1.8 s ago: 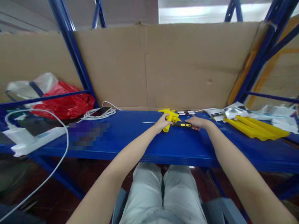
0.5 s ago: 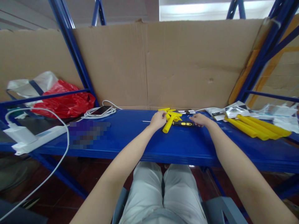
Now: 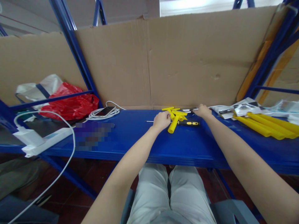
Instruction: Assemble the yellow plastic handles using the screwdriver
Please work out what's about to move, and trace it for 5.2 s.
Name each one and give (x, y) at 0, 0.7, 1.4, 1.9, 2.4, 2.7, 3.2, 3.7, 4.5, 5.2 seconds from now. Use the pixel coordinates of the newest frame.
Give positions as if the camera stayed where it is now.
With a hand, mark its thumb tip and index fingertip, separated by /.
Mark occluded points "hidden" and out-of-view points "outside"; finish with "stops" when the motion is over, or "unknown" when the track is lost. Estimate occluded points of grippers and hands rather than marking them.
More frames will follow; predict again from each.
yellow T-shaped scraper handle: (175, 123) (175, 123) (175, 123) (175, 122) (164, 112) (156, 110) (154, 108) (172, 117) (174, 119) (183, 122)
black and white packaging card: (189, 110) (189, 107) (200, 97) (195, 98) (188, 102) (178, 109) (171, 114) (171, 111) (170, 109) (173, 110)
left hand: (168, 116)/(171, 116) (169, 118)/(172, 117) (169, 118)/(172, 117) (179, 124)/(176, 122) (166, 109)/(168, 111) (153, 105)/(156, 106) (157, 106)/(157, 109) (164, 106)/(164, 106) (161, 105)/(164, 107) (159, 102)/(166, 108)
right hand: (192, 110)/(198, 107) (193, 107)/(197, 105) (201, 101)/(204, 98) (199, 103)/(199, 102) (193, 105)/(194, 104) (184, 110)/(185, 109) (176, 114)/(180, 113) (176, 111)/(182, 112) (177, 110)/(183, 111) (179, 106)/(186, 109)

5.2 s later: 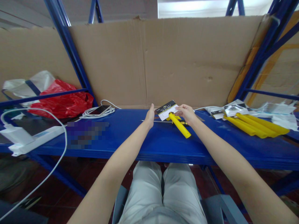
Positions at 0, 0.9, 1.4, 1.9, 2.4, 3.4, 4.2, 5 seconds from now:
yellow T-shaped scraper handle: (177, 122) (178, 124) (175, 126) (176, 127) (178, 127) (186, 119) hidden hidden
black and white packaging card: (167, 110) (166, 115) (161, 116) (160, 115) (160, 116) (176, 101) (205, 111) (206, 115)
left hand: (154, 102)/(160, 108) (163, 113)/(162, 113) (157, 112)/(155, 108) (154, 112)/(153, 108) (154, 111)/(154, 107) (155, 110)/(154, 107) (157, 111)/(156, 108) (158, 112)/(157, 108)
right hand: (173, 107)/(179, 109) (172, 112)/(175, 111) (166, 122)/(166, 112) (166, 122)/(161, 117) (167, 122)/(162, 121) (179, 112)/(175, 107) (206, 117)/(206, 114) (208, 120)/(209, 117)

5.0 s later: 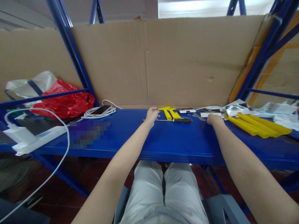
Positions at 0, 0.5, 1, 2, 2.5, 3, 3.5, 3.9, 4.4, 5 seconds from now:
yellow T-shaped scraper handle: hidden hidden (242, 129) (240, 129) (234, 126) stops
black and white packaging card: (209, 114) (211, 115) (217, 115) (216, 114) (221, 114) stops
yellow T-shaped scraper handle: (167, 114) (167, 114) (167, 114) (167, 114) (167, 114) (167, 114) (166, 113) (165, 114) (164, 111) (174, 107)
left hand: (159, 112)/(158, 108) (159, 112)/(158, 109) (160, 113)/(159, 109) (161, 113)/(160, 110) (166, 120)/(167, 116) (170, 122)/(171, 119) (169, 120)/(168, 121) (168, 121)/(169, 118) (160, 114)/(162, 113) (162, 108)/(164, 107)
right hand: (210, 120)/(210, 117) (212, 121)/(209, 119) (217, 120)/(216, 120) (216, 120)/(213, 118) (211, 116)/(208, 113) (199, 116)/(197, 115) (200, 116)/(197, 116) (201, 116)/(197, 117) (200, 117)/(197, 117) (196, 112)/(193, 113)

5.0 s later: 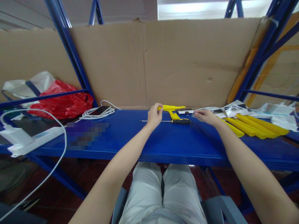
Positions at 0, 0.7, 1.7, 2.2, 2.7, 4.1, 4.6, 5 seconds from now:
yellow T-shaped scraper handle: (171, 108) (181, 112) (170, 118) (171, 119) stops
metal scraper blade: (198, 118) (198, 118) (198, 118) (198, 118) (198, 117) (178, 114) (177, 117) (178, 117)
left hand: (161, 109)/(163, 108) (171, 120)/(175, 113) (167, 121)/(172, 115) stops
right hand: (194, 113)/(192, 114) (194, 107)/(191, 107) (178, 116)/(172, 115) (201, 116)/(201, 118) (197, 119)/(201, 119) (182, 115)/(185, 118) (180, 120)/(184, 123) (178, 120)/(184, 124)

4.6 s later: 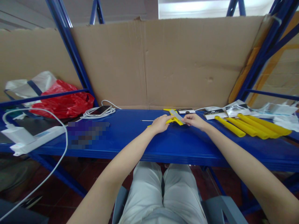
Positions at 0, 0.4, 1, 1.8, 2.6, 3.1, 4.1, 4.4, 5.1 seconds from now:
right hand: (180, 119)/(185, 123) (178, 120)/(184, 124) (179, 121)/(183, 123) (179, 123)/(183, 124) (175, 112)/(177, 115) (174, 112)/(176, 113) (182, 121)/(186, 122) (180, 121)/(186, 122) unknown

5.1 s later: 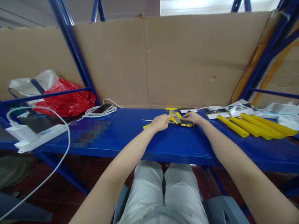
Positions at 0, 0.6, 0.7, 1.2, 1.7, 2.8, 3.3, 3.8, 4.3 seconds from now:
small yellow plastic clamp plate: (179, 115) (179, 115) (179, 115) (182, 115) (185, 111) (190, 111) (190, 109) (182, 107) (182, 107)

